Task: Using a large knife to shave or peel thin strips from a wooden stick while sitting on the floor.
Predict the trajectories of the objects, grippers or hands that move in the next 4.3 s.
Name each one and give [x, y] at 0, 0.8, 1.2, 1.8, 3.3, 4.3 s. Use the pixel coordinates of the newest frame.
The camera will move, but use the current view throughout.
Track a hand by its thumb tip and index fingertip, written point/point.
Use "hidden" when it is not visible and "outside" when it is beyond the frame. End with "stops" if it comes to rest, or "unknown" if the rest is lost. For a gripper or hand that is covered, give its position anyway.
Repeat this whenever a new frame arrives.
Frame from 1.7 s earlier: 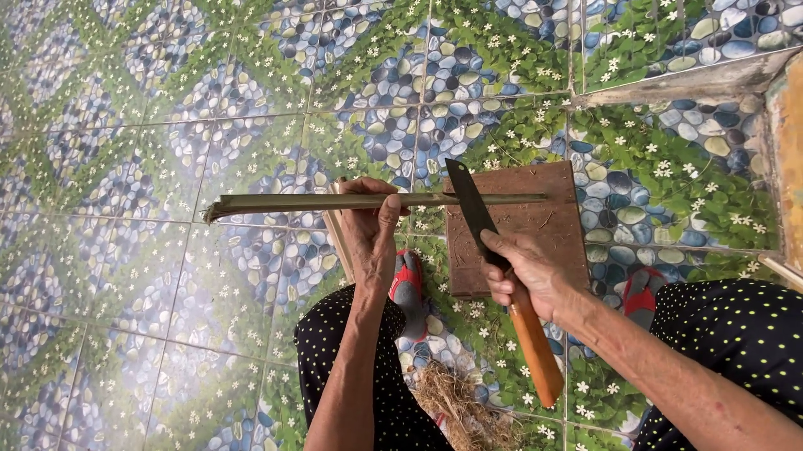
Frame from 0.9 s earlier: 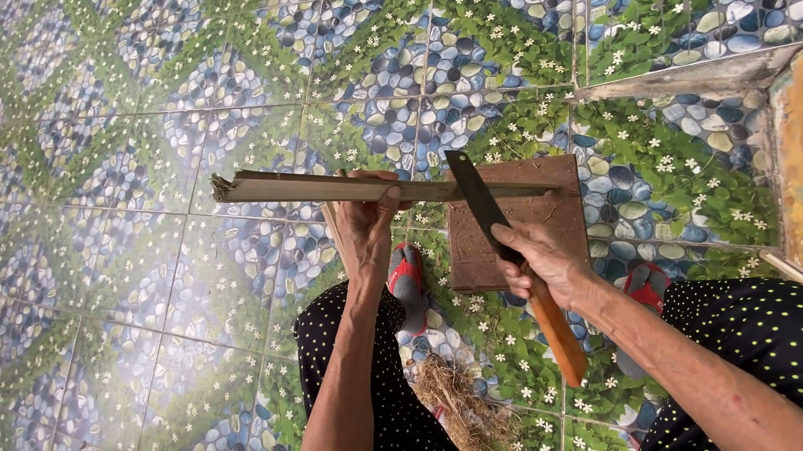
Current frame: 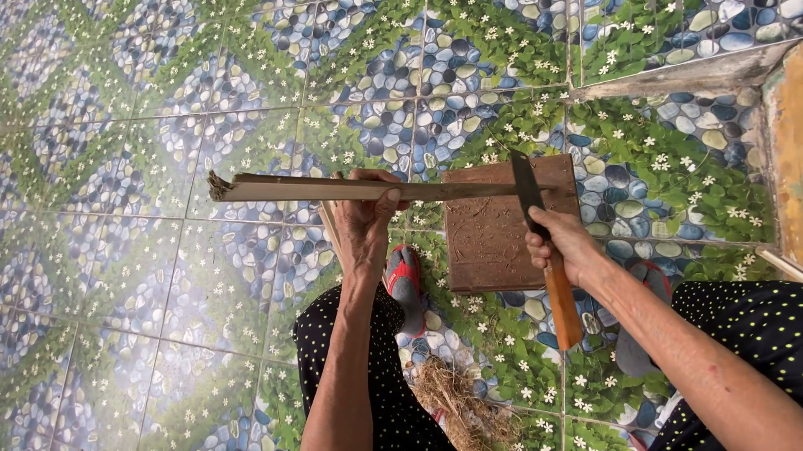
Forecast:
large knife with orange wooden handle: [546, 246] [514, 260] [526, 250] [529, 247] [515, 265] [513, 255]
right hand: [531, 211]/[534, 224] [490, 223]/[490, 246] [508, 213]/[502, 225] [508, 213]/[512, 231] [494, 225]/[491, 236] [496, 216]/[502, 232]

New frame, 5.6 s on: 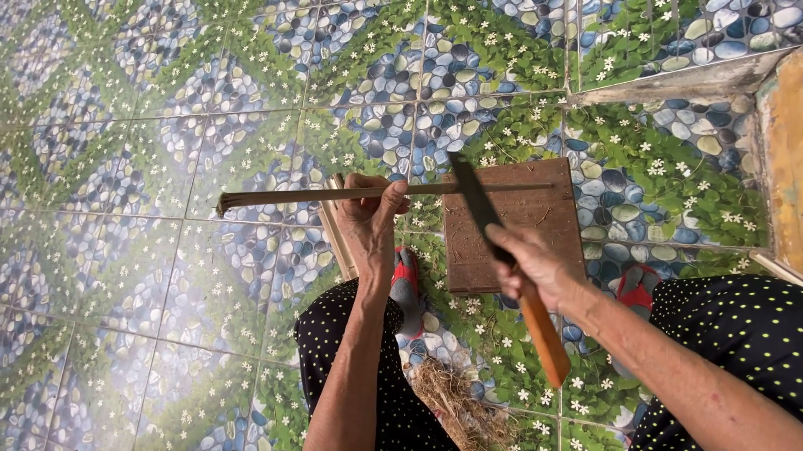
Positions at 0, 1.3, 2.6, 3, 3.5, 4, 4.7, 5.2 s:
large knife with orange wooden handle: [508, 266] [514, 247] [530, 249] [555, 243] [554, 248] [533, 258] [521, 280] [563, 239]
left hand: [402, 178]/[391, 187] [381, 177]/[388, 173] [377, 177]/[382, 173] [384, 182]/[388, 178] [390, 183]/[391, 186] [396, 182]/[394, 187] [390, 176]/[390, 181] [397, 184]/[391, 173]
right hand: [489, 232]/[487, 245] [498, 213]/[497, 225] [510, 215]/[507, 219] [541, 211]/[537, 216] [540, 217]/[542, 225] [512, 222]/[514, 231] [499, 244]/[495, 249] [548, 205]/[548, 209]

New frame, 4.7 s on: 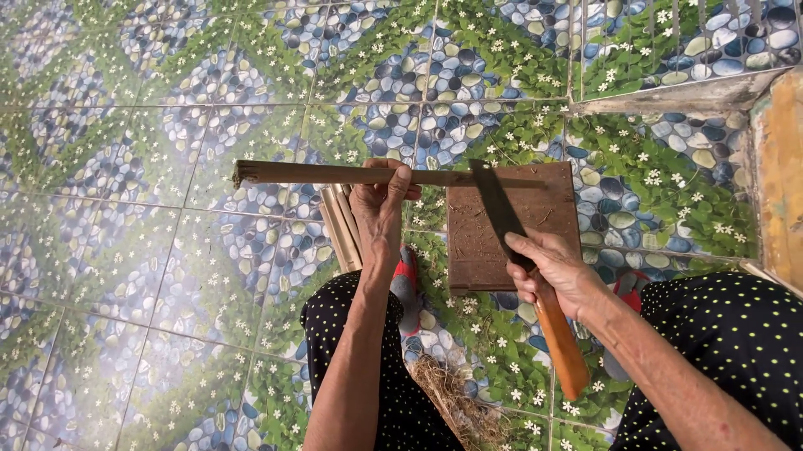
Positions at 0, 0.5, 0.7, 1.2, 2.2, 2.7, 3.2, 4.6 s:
large knife with orange wooden handle: [527, 274] [569, 236] [578, 215] [559, 250] [507, 263] [518, 256] [502, 258] [495, 257]
left hand: [406, 165]/[405, 171] [415, 172]/[409, 162] [419, 176]/[411, 169] [398, 165]/[390, 169] [395, 167]/[384, 175] [397, 163]/[387, 172] [401, 167]/[394, 173] [408, 168]/[400, 179]
right hand: [508, 238]/[503, 244] [555, 203]/[555, 207] [564, 182]/[566, 187] [552, 225]/[559, 224] [494, 230]/[492, 234] [512, 224]/[509, 233] [488, 223]/[487, 228] [480, 225]/[477, 233]

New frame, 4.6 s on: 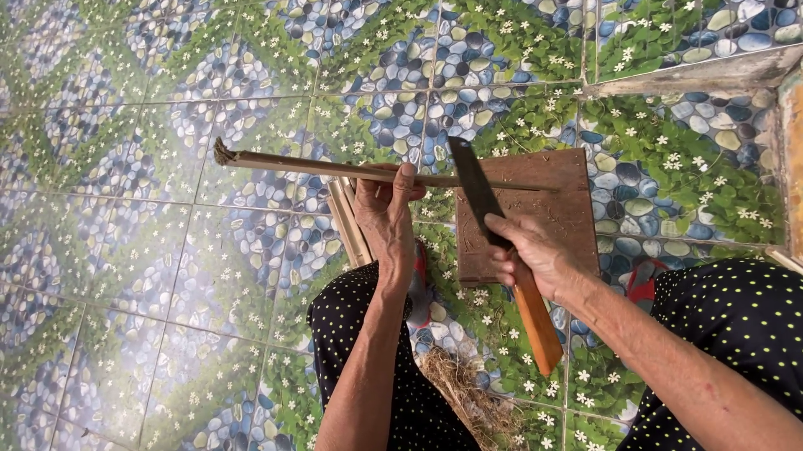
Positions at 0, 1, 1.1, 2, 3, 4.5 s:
large knife with orange wooden handle: [504, 252] [534, 251] [531, 253] [523, 253] [515, 245] [521, 248]
right hand: [489, 219]/[486, 227] [525, 216]/[521, 230] [522, 217]/[518, 232] [507, 214]/[512, 226] [500, 203]/[504, 220] [509, 213]/[515, 227]

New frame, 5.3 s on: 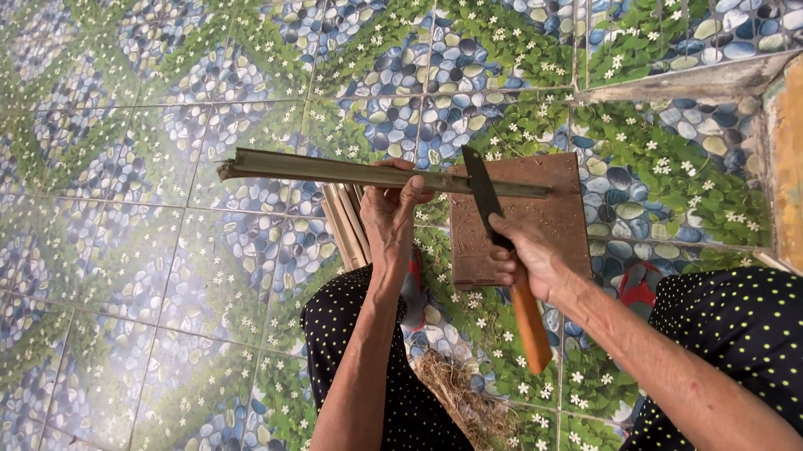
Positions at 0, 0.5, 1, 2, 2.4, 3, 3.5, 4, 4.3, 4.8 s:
split bamboo stick: [389, 177] [392, 177] [386, 181] [401, 170] [461, 215] [513, 201] [511, 225] [523, 221] [523, 221] [516, 224]
large knife with orange wooden handle: [506, 257] [512, 250] [552, 245] [550, 203] [517, 228] [553, 212] [625, 187] [625, 191] [630, 190] [607, 212]
left hand: [418, 173]/[405, 170] [422, 171]/[407, 172] [408, 175]/[401, 176] [413, 167]/[418, 168] [427, 158]/[436, 165] [536, 236]/[528, 192] [513, 251]/[530, 210] [514, 253]/[531, 213] [518, 252]/[536, 216] [512, 254]/[531, 212]
right hand: [492, 220]/[499, 234] [501, 213]/[504, 225] [547, 215]/[543, 224] [515, 202]/[525, 195] [484, 245]/[500, 235] [540, 181]/[541, 182] [614, 155]/[609, 179] [615, 155]/[612, 182] [621, 164]/[611, 166] [580, 183]/[586, 210]

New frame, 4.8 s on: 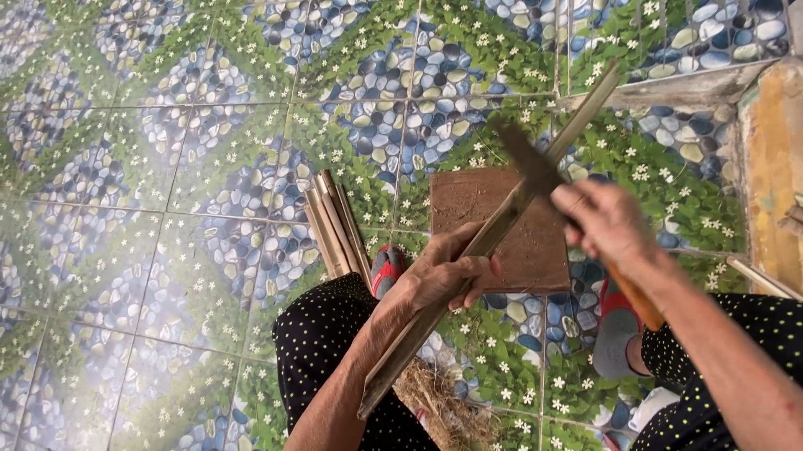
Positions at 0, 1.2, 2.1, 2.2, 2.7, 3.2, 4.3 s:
large knife with orange wooden handle: [578, 223] [584, 208] [572, 224] [590, 208] [582, 217] [580, 220] [591, 211]
left hand: [485, 267]/[504, 223] [477, 261]/[495, 215] [486, 265]/[500, 231] [486, 266]/[502, 240] [487, 263]/[500, 233] [488, 262]/[500, 225] [474, 258]/[485, 213]
right hand: [552, 194]/[559, 221] [567, 187]/[564, 191] [557, 208]/[550, 192] [573, 186]/[568, 193] [559, 185]/[563, 207] [559, 185]/[561, 206] [579, 186]/[577, 178]

